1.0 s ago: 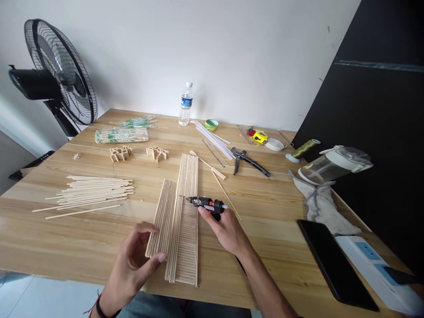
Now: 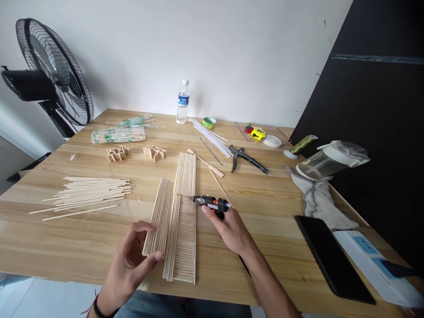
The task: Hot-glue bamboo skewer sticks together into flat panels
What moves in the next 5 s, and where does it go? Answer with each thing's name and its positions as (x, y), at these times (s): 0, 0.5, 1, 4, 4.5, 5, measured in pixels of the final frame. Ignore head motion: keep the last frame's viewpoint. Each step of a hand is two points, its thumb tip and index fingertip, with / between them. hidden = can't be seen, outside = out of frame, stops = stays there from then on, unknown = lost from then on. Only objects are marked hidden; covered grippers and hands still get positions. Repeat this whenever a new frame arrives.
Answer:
right hand: (203, 205)/(200, 211) (206, 205)/(202, 208) (207, 207)/(211, 221) unknown

